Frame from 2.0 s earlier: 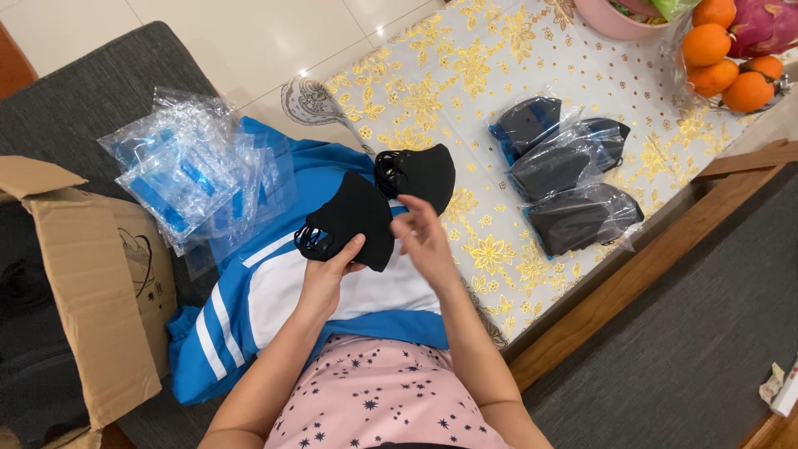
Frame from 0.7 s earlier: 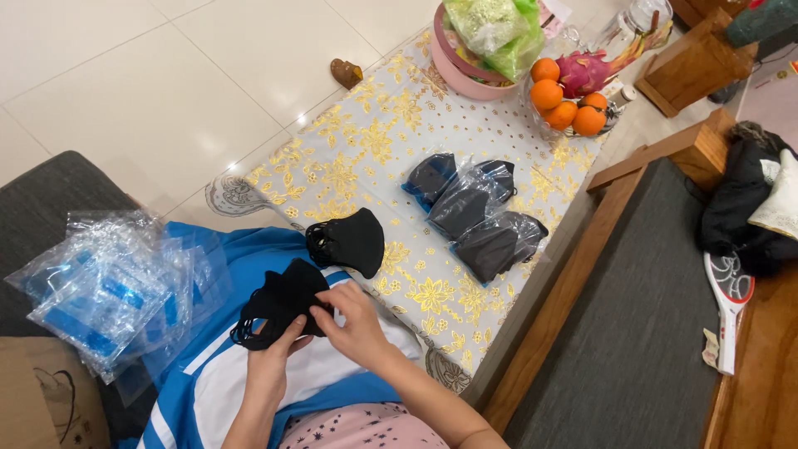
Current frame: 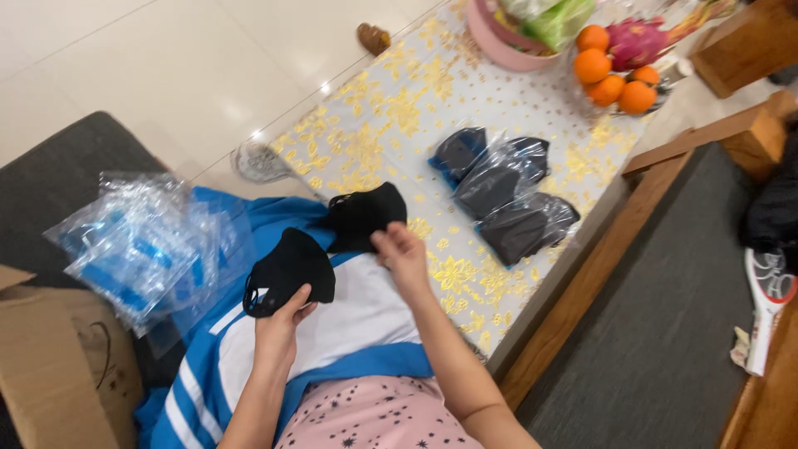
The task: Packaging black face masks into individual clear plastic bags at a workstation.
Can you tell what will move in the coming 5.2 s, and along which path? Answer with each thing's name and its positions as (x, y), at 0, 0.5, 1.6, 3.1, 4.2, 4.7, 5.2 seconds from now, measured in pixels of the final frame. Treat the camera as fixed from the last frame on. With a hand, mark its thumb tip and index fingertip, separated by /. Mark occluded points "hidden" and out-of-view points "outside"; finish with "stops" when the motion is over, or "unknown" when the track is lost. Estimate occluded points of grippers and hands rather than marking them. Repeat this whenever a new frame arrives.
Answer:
bunch of black face masks: (292, 273) (296, 277) (317, 277) (323, 286) (302, 273) (290, 270) (300, 270)
black face mask: (359, 220) (371, 213) (376, 212) (376, 212) (376, 212) hidden hidden
black face mask: hidden hidden hidden hidden (321, 257) (370, 210) (373, 211)
left hand: (308, 289)/(295, 271) (315, 288)/(303, 274) (332, 294)/(321, 269) (338, 302)/(333, 285) (331, 287)/(321, 277) (309, 282)/(297, 272) (317, 288)/(305, 269)
right hand: (376, 236)/(383, 230) (392, 228)/(400, 219) (343, 273)/(347, 245) (347, 257)/(343, 242) (344, 279)/(340, 270) (390, 228)/(391, 226) (392, 229)/(401, 217)

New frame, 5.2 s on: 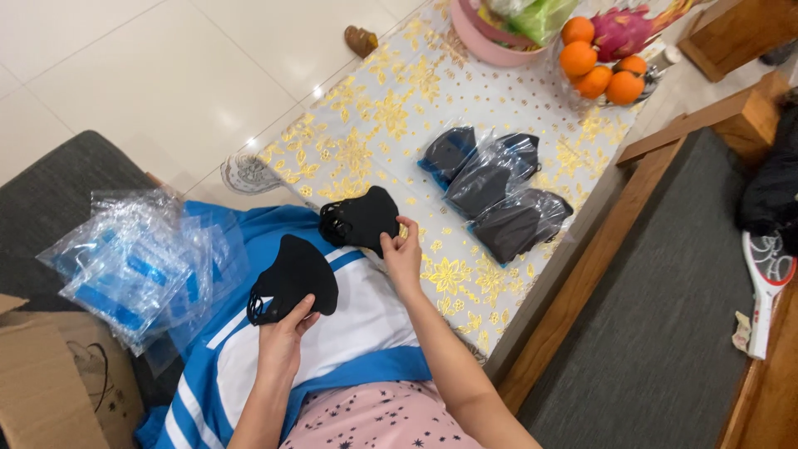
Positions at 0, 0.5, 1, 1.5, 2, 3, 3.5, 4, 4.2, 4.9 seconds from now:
bunch of black face masks: (294, 281) (306, 280) (315, 288) (321, 295) (318, 299) (301, 295) (297, 284) (299, 285) (300, 285) (316, 288)
black face mask: hidden hidden hidden hidden (326, 291) (325, 262) (364, 216) (365, 219) stops
left hand: (312, 298)/(300, 279) (322, 300)/(305, 275) (328, 304)/(323, 289) (334, 309)/(332, 293) (333, 309)/(330, 294) (320, 303)/(312, 289) (314, 300)/(302, 286) (315, 301)/(306, 287) (315, 301)/(305, 285) (328, 302)/(321, 283)
right hand: (385, 235)/(394, 222) (349, 262)/(352, 242) (341, 281)/(339, 253) (349, 272)/(341, 247) (340, 272)/(349, 275) (345, 274)/(355, 285) (382, 237)/(384, 231) (385, 239)/(397, 221) (384, 239)/(400, 219) (338, 284)/(337, 253)

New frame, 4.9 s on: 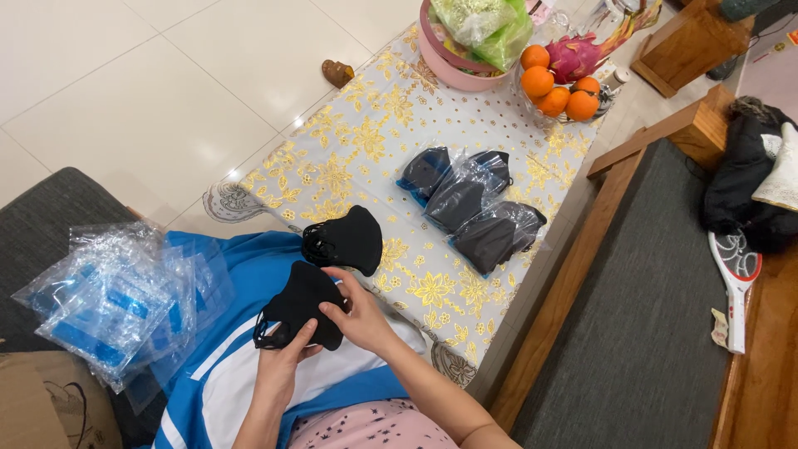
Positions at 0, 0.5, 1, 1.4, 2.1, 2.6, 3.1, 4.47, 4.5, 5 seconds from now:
bunch of black face masks: (301, 308) (307, 317) (309, 322) (301, 318) (288, 313) (274, 307) (283, 306) (313, 317) stops
black face mask: hidden hidden hidden (314, 306) (306, 293) (347, 235) stops
left hand: (313, 322)/(306, 304) (322, 330)/(318, 314) (325, 333)/(324, 324) (317, 327)/(312, 314) (314, 326)/(304, 309) (294, 324)/(282, 314) (297, 323)/(295, 313) (320, 330)/(317, 315) stops
right hand: (322, 303)/(321, 272) (326, 290)/(321, 262) (325, 286)/(325, 283) (320, 299)/(324, 293) (323, 308)/(320, 303) (365, 251)/(366, 248) (368, 250)/(377, 243) (326, 287)/(319, 267) (326, 287)/(318, 267) (325, 291)/(322, 277)

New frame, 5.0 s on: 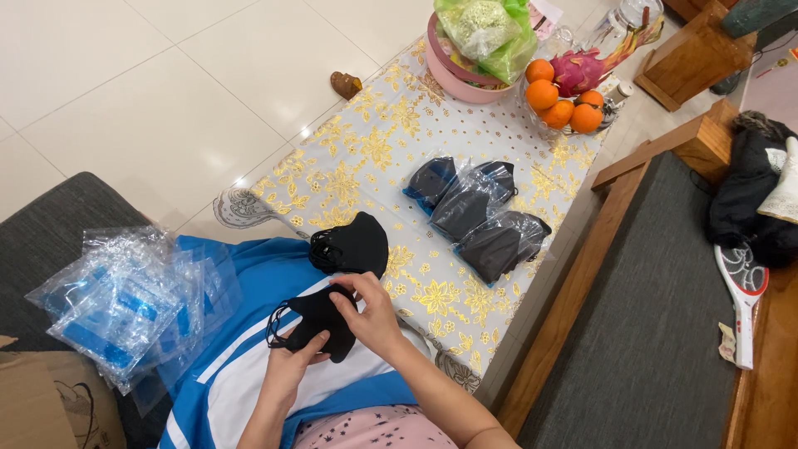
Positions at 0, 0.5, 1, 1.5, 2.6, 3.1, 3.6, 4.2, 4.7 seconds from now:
bunch of black face masks: (318, 323) (289, 317) (299, 315) (286, 306) (292, 308) (315, 308) (322, 315) (321, 317) (298, 314)
black face mask: hidden (306, 296) (310, 284) (354, 241) stops
black face mask: hidden hidden hidden hidden hidden hidden hidden (325, 313) (313, 294)
left hand: (326, 332)/(323, 322) (311, 322)/(305, 310) (309, 325)/(300, 313) (300, 324)/(294, 313) (305, 326)/(298, 312) (327, 330)/(321, 314) (335, 336)/(329, 319) (333, 334)/(327, 320) (318, 321)/(313, 308)
right hand: (333, 295)/(330, 282) (324, 319)/(321, 308) (344, 284)/(342, 276) (376, 251)/(378, 246) (377, 255)/(385, 240) (331, 303)/(334, 275) (336, 293)/(331, 270) (332, 295)/(333, 297) (329, 317)/(328, 306)

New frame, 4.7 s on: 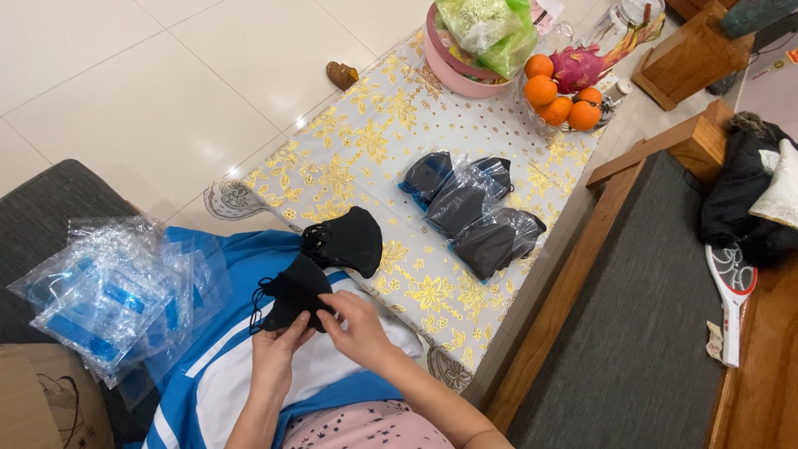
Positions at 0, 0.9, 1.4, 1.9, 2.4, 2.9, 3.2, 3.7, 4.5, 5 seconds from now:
stack of black face masks: (345, 241) (345, 241) (345, 241) (345, 241) (345, 241) (345, 241) (345, 241) (345, 241) (354, 238) (363, 236)
bunch of black face masks: (287, 308) (281, 300) (287, 299) (289, 299) (298, 301) (298, 304) (303, 272) (344, 234) hidden hidden
black face mask: (302, 288) (347, 237) (346, 237) (347, 237) (350, 236) (350, 236) (350, 236) hidden hidden hidden
left hand: (308, 315)/(303, 301) (291, 317)/(285, 310) (294, 318)/(293, 311) (295, 319)/(293, 310) (302, 320)/(299, 311) (306, 319)/(303, 307) (302, 320)/(301, 304) (300, 319)/(300, 304) (335, 237)/(324, 188) (355, 247)/(367, 204)
right hand: (318, 312)/(317, 300) (365, 251)/(376, 233) (365, 251)/(374, 231) (364, 251)/(379, 234) (331, 290)/(327, 285) (318, 308)/(322, 313) (322, 278)/(341, 284) (361, 241)/(370, 229) (353, 246)/(370, 234) (369, 252)/(372, 230)

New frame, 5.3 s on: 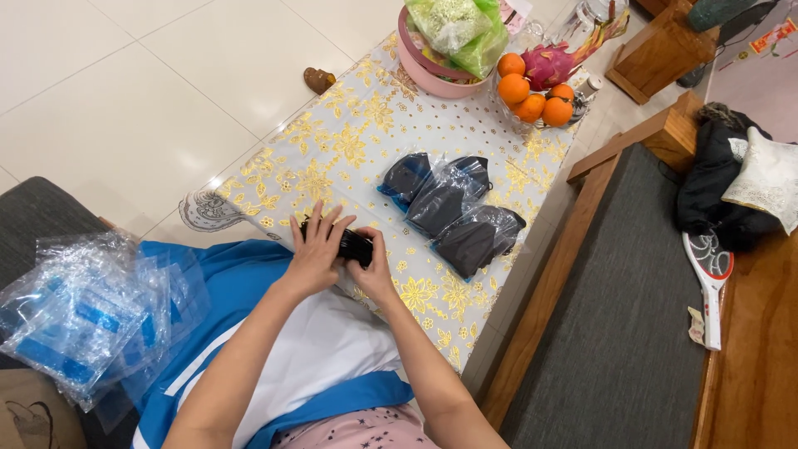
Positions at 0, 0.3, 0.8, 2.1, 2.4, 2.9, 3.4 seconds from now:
stack of black face masks: (343, 244) (344, 244) (343, 244) (333, 261) (327, 284) (320, 284) (309, 291)
left hand: (330, 264)/(354, 218) (335, 252)/(358, 223) (335, 254)/(360, 225) (335, 255)/(294, 223) (327, 274)/(317, 246) (305, 260)/(308, 256) (289, 273)/(293, 263)
right hand: (352, 261)/(358, 230) (358, 260)/(363, 230) (362, 260)/(362, 235) (346, 278)/(352, 260) (336, 288)/(335, 270) (325, 289)/(336, 265) (309, 301)/(316, 276)

